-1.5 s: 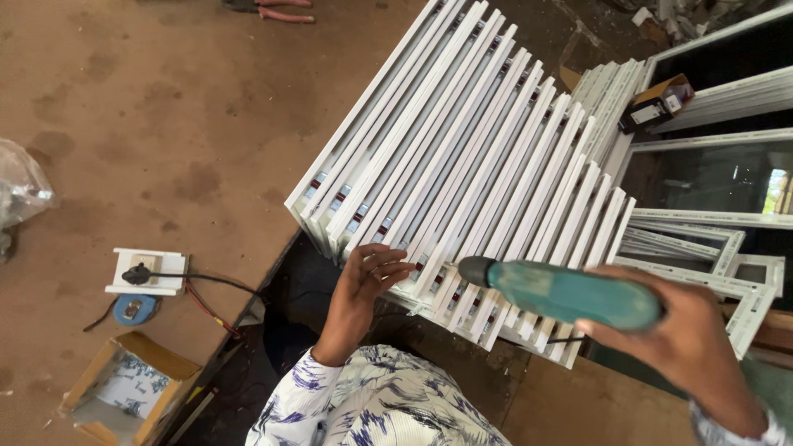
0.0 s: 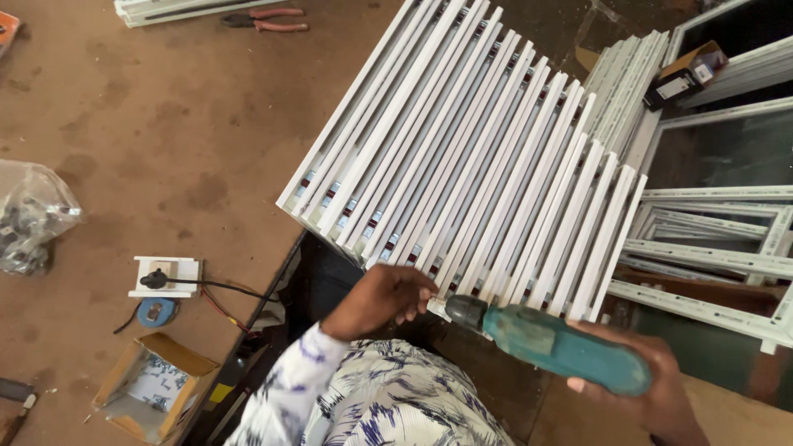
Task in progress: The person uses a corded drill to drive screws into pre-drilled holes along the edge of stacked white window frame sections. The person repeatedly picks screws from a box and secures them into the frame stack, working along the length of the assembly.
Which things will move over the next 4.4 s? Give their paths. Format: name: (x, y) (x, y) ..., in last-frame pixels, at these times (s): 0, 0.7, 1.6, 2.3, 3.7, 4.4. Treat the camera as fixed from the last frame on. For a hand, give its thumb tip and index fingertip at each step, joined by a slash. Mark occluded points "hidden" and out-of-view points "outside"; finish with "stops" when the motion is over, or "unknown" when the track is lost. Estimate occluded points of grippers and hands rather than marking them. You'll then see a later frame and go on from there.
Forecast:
teal corded drill: (551, 343) (511, 297) (487, 295) (482, 285) (485, 283) (479, 286)
left hand: (425, 290)/(434, 287) (435, 279)/(429, 279) (432, 252)/(444, 247) (430, 258)/(439, 254) (451, 299)/(470, 260) (420, 274)/(428, 256)
right hand: (574, 383)/(580, 326) (519, 327)/(520, 271) (497, 328)/(491, 273) (490, 318)/(486, 266) (482, 314)/(478, 262) (488, 321)/(478, 261)

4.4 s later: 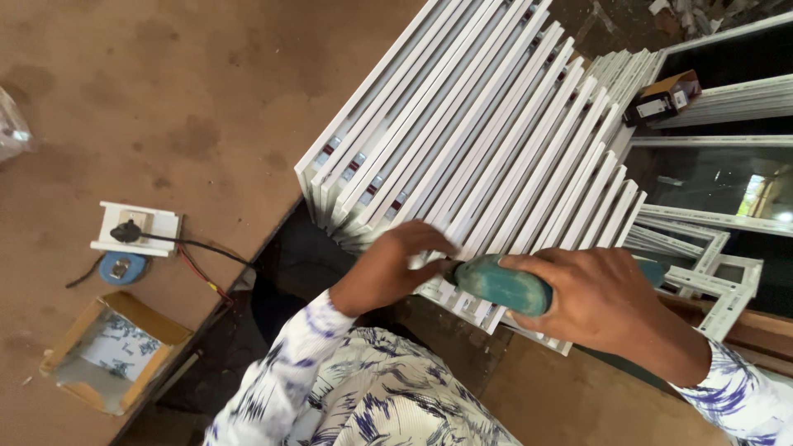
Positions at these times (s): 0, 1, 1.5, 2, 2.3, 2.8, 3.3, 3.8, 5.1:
teal corded drill: (502, 285) hidden hidden hidden (559, 290) (566, 309) (557, 317) (526, 332) (530, 266)
handful of small screws: hidden hidden hidden hidden (96, 360) (84, 376) (121, 341) (356, 282) hidden
left hand: (441, 265)/(453, 248) (131, 319)/(105, 317) (142, 294)/(132, 297) (86, 319)/(87, 308) (45, 346)/(57, 335) (25, 366)/(27, 348) (79, 326)/(85, 310) (379, 275)/(382, 260) (433, 229)/(434, 232)

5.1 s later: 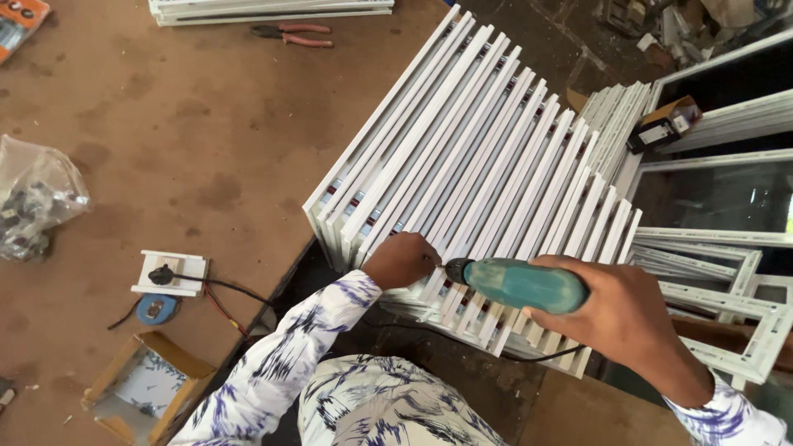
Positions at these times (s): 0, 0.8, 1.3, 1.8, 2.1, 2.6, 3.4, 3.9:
teal corded drill: (520, 284) (498, 280) (485, 271) (485, 267) (481, 267) (525, 273) (595, 372) (542, 363)
handful of small screws: hidden hidden hidden hidden hidden hidden (386, 310) (402, 314)
left hand: (433, 260)/(435, 263) (438, 263)/(430, 262) (404, 221)/(419, 218) (386, 234)/(402, 230) (386, 234)/(402, 231) (375, 259)/(387, 242) (395, 278)/(403, 286) (409, 282)/(417, 297)
right hand: (529, 318)/(534, 264) (501, 311)/(499, 258) (491, 302)/(486, 251) (494, 294)/(488, 249) (491, 296)/(486, 247) (558, 312)/(533, 251) (619, 405)/(633, 356) (567, 394)/(571, 347)

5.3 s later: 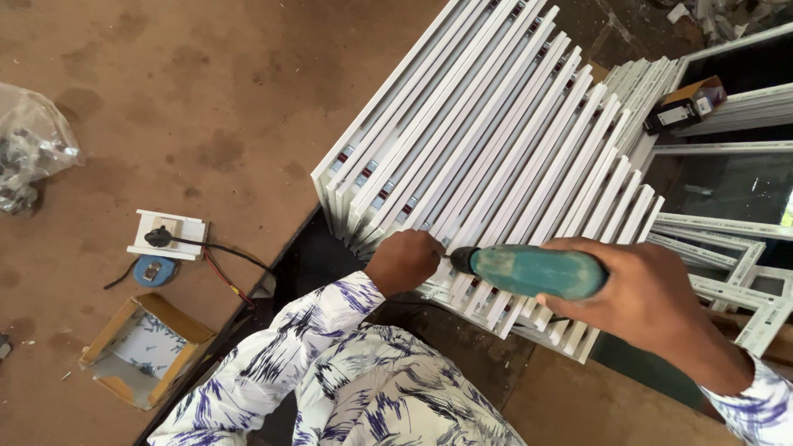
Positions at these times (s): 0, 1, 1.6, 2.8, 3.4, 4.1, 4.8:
teal corded drill: (533, 270) (495, 265) (496, 256) (606, 327) (554, 328) (523, 341) (524, 344)
left hand: (435, 254)/(442, 256) (415, 218)/(432, 214) (390, 223)/(407, 216) (373, 268)/(388, 255) (393, 267)/(403, 255) (389, 274)/(388, 267) (412, 276)/(415, 278)
right hand: (543, 306)/(546, 249) (505, 299)/(499, 249) (505, 290)/(501, 239) (636, 353)/(649, 314) (580, 363)/(580, 313) (543, 370)/(547, 328) (544, 378)/(549, 328)

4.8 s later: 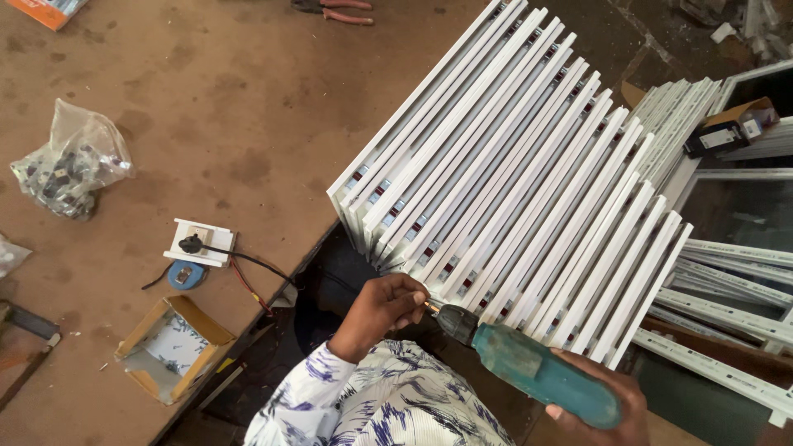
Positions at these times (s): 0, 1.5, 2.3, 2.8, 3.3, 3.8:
teal corded drill: (535, 369) (521, 250) (517, 247) (493, 238) (480, 241) (480, 237)
left hand: (422, 293)/(425, 295) (477, 230)/(486, 211) (481, 233)/(489, 216) (473, 211)/(467, 212) (365, 225)/(377, 212) (347, 249)/(353, 226)
right hand: (555, 407)/(563, 354) (529, 284)/(529, 231) (525, 280)/(522, 229) (503, 270)/(502, 223) (496, 269)/(484, 227) (498, 269)/(480, 220)

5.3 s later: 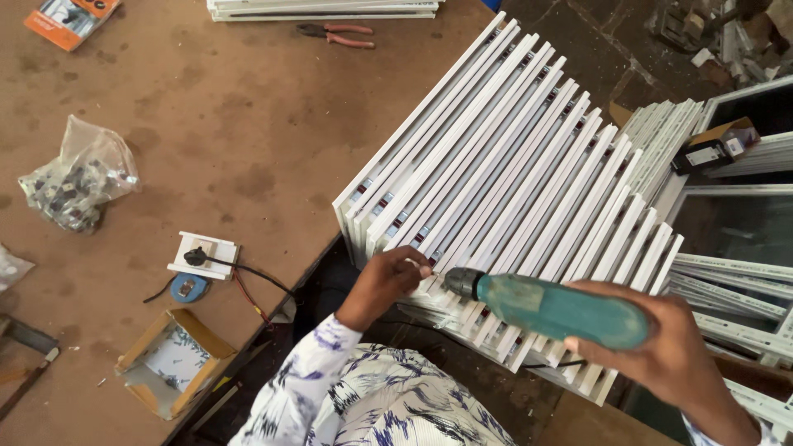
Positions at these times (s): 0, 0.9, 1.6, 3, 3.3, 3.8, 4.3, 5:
teal corded drill: (551, 308) (491, 271) (467, 264) (457, 259) (454, 260) (455, 262) (565, 302) (512, 376)
left hand: (427, 271)/(430, 269) (433, 265)/(429, 269) (389, 254)/(402, 253) (378, 269)/(389, 267) (363, 279)/(375, 276) (352, 283)/(364, 279) (361, 293)/(373, 284) (397, 287)/(406, 286)
right hand: (574, 350)/(571, 296) (500, 304)/(494, 254) (475, 298)/(469, 254) (463, 292)/(468, 256) (462, 293)/(477, 265) (471, 296)/(464, 253) (584, 341)/(588, 289) (532, 399)/(546, 359)

